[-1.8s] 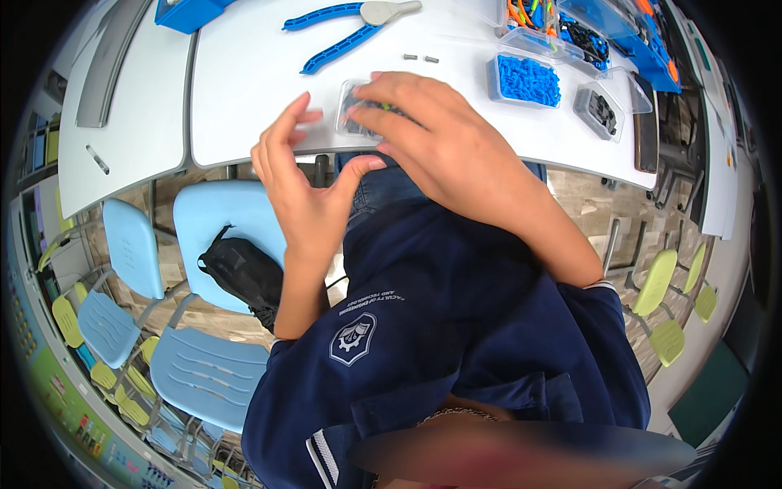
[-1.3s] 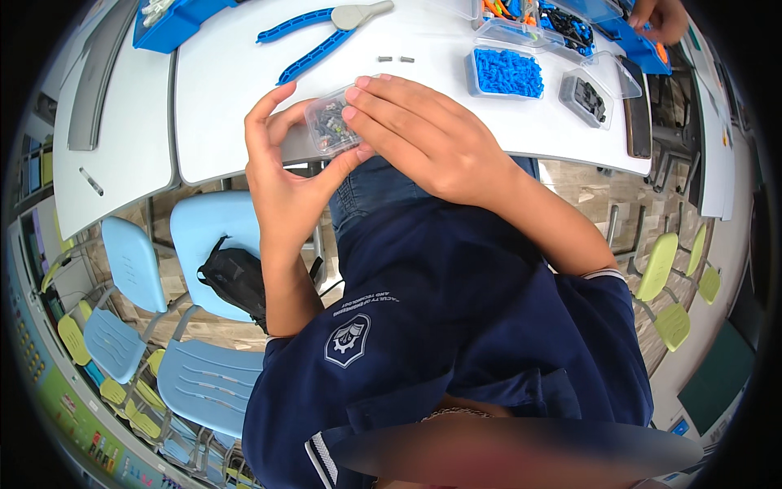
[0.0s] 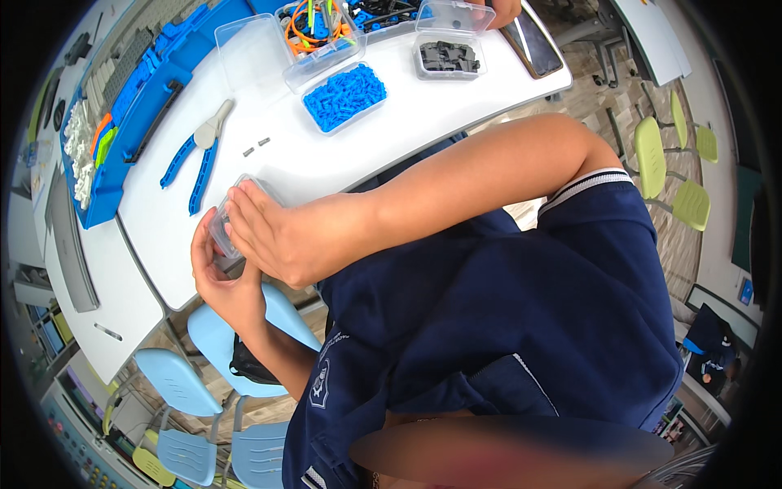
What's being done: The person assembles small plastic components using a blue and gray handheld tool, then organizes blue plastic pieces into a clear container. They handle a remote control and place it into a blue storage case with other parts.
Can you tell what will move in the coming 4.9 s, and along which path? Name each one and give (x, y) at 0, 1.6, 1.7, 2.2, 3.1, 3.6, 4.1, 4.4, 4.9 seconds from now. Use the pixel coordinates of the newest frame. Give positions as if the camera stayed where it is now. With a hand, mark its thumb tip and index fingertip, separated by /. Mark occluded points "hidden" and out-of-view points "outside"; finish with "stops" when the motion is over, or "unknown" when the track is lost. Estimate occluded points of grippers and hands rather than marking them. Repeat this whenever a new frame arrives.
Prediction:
small clear box of mixed gray pins: (232, 225) (239, 224) (239, 224) (240, 212) (235, 205) (217, 244) (228, 203) stops
left hand: (252, 235)/(210, 214) (236, 229)/(214, 209) (238, 230)/(214, 210) (252, 216)/(214, 204) (271, 205)/(186, 218) (256, 217)/(179, 220) (258, 207)/(187, 203) stops
right hand: (273, 244)/(235, 218) (269, 262)/(234, 229) (270, 262)/(235, 229) (264, 255)/(231, 222) (269, 161)/(258, 142) (227, 216)/(220, 207) (491, 35)/(492, 7) (462, 37)/(456, 15) (483, 23)/(478, 15)

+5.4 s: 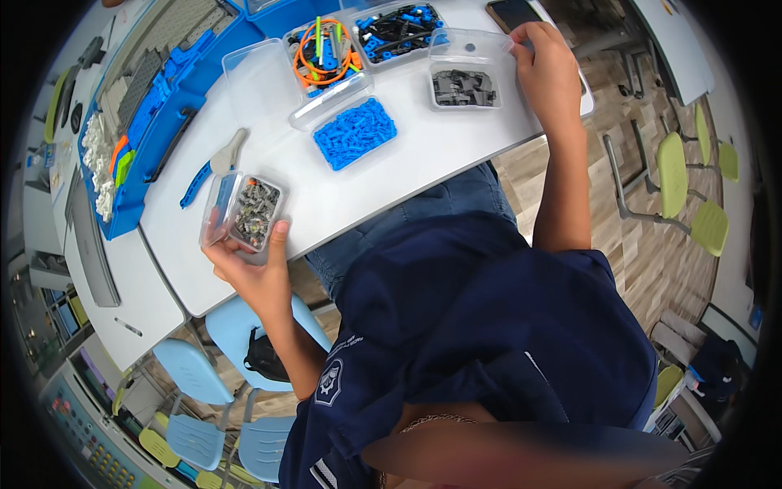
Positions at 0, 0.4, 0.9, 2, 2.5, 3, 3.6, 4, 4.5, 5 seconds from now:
small clear box of mixed gray pins: (254, 213) (256, 212) (257, 212) (257, 209) (228, 210) (257, 206) (266, 196) (262, 206) (259, 198) (268, 213)
left hand: (285, 218)/(214, 211) (287, 218)/(218, 212) (287, 219)/(216, 211) (289, 215)/(217, 211) (279, 219)/(218, 207) (289, 213)/(221, 208) (296, 212)/(228, 203) (291, 217)/(213, 213) (287, 215)/(208, 209) (296, 235)/(220, 235)
right hand: (511, 41)/(515, 40) (511, 44)/(513, 45) (518, 54)/(518, 52) (530, 67)/(530, 60) (261, 242)/(246, 232) (501, 44)/(499, 27) (386, 38)/(371, 22) (301, 87)/(267, 76) outside outside

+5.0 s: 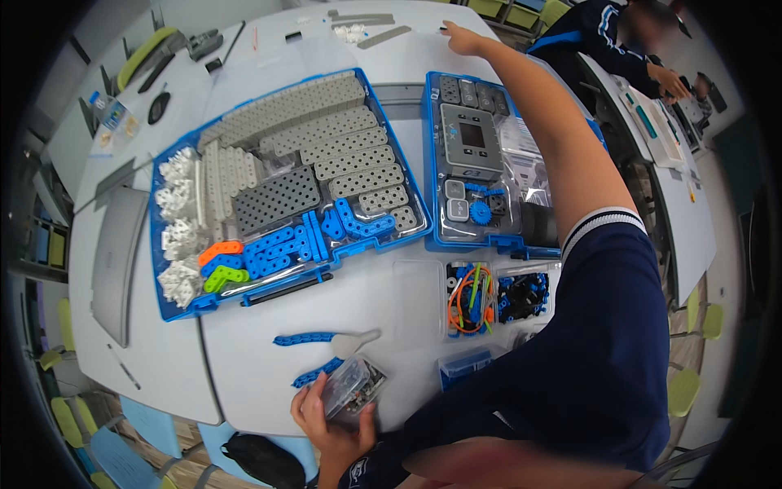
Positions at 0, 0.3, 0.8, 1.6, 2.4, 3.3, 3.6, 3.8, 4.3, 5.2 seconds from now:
small clear box of mixed gray pins: (356, 385) (361, 398) (375, 413) (376, 417) (379, 416) (375, 416) (373, 417) (365, 407) (352, 382) (349, 374)
left hand: (366, 404)/(312, 393) (361, 421)/(328, 410) (333, 429)/(324, 402) (331, 429)/(324, 405) (334, 430)/(324, 405) (328, 430)/(319, 403) (322, 430)/(316, 406) (329, 423)/(320, 400) (362, 401)/(326, 389) (359, 392)/(324, 385)
right hand: (451, 41)/(442, 19) (441, 37)/(438, 17) (449, 32)/(445, 23) (459, 35)/(442, 21) (462, 34)/(445, 20) (459, 36)/(447, 28) (459, 37)/(453, 29) (458, 35)/(456, 27) (465, 14)/(459, 15) (497, 42)/(471, 41)

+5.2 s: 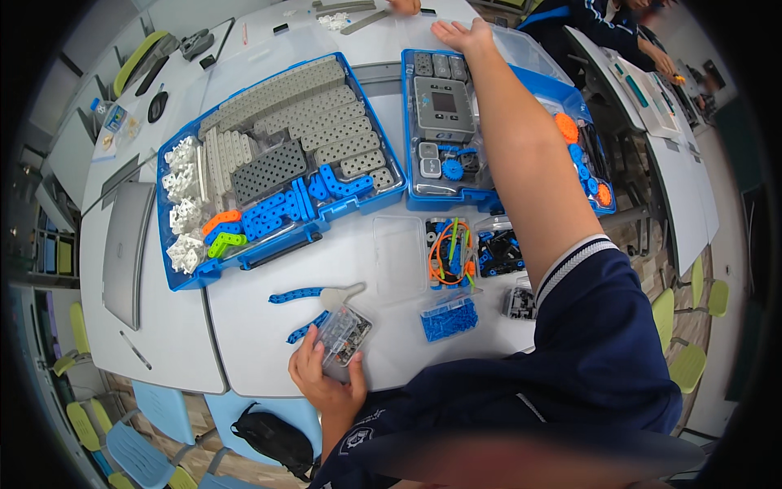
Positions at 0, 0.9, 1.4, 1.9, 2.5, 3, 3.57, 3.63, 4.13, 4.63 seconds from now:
left hand: (354, 353)/(319, 342) (353, 352)/(318, 343) (352, 353)/(318, 343) (351, 352)/(317, 342) (351, 352)/(316, 342) (351, 353)/(315, 343) (350, 353)/(314, 343) (350, 353)/(314, 343) (349, 349)/(310, 336) (350, 343)/(307, 332)
right hand: (476, 19)/(451, 20) (469, 19)/(446, 17) (471, 22)/(449, 20) (472, 23)/(449, 20) (463, 24)/(445, 20) (458, 17)/(442, 15) (463, 21)/(432, 19) (462, 21)/(432, 19) (467, 32)/(449, 31) (623, 153)/(627, 131)

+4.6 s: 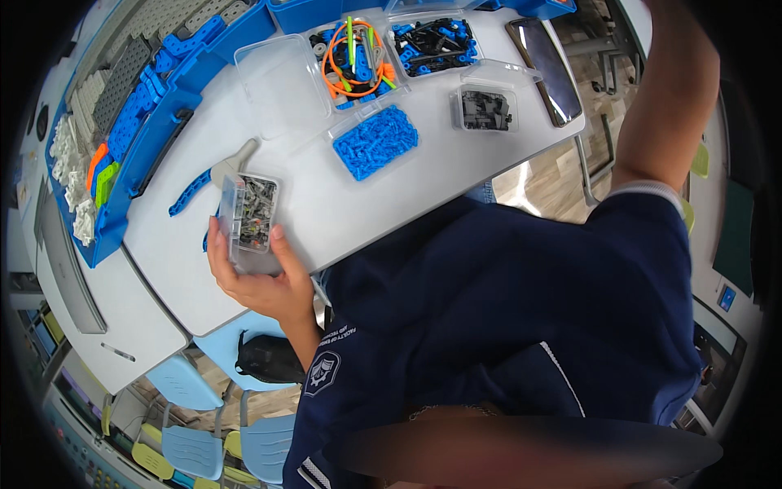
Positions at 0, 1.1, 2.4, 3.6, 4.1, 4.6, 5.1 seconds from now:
small clear box of mixed gray pins: (252, 213) (256, 225) (271, 250) stops
left hand: (276, 224)/(217, 232) (276, 217)/(220, 221) (234, 217)/(218, 206) unknown

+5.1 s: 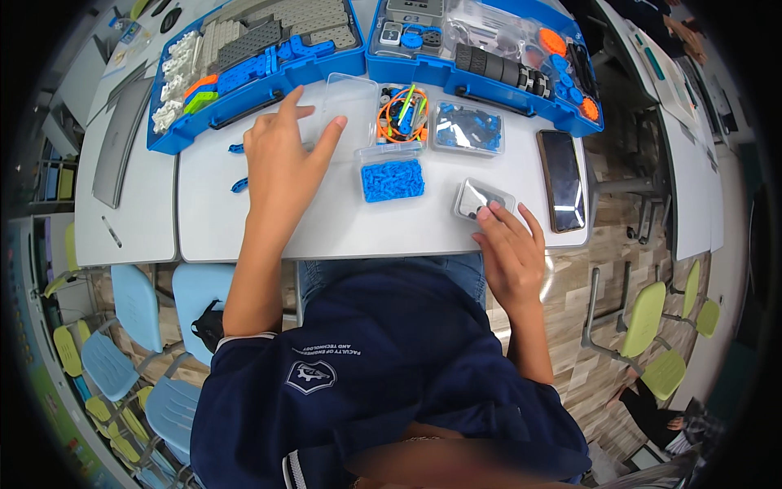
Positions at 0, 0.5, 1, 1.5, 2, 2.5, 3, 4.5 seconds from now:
small clear box of dark gray connectors: (483, 203) (475, 190) (449, 170) (433, 171) stops
clear box with orange bands and green rods: (402, 115) (398, 113) (390, 119) (390, 122) (384, 115) (381, 109) (380, 109) (387, 109)
left hand: (340, 123)/(301, 92) (343, 107)/(335, 82) (371, 112)/(374, 82) (345, 134)/(377, 122) (344, 142)/(383, 135) (345, 142)/(380, 133) (326, 143)/(377, 136) (371, 127)/(368, 92)
right hand: (483, 233)/(483, 210) (480, 224)/(473, 201) (462, 204)/(452, 181) (453, 125)/(412, 98) (436, 131)/(417, 115) (418, 126)/(414, 118) (433, 124)/(411, 119) (403, 112)/(374, 81)

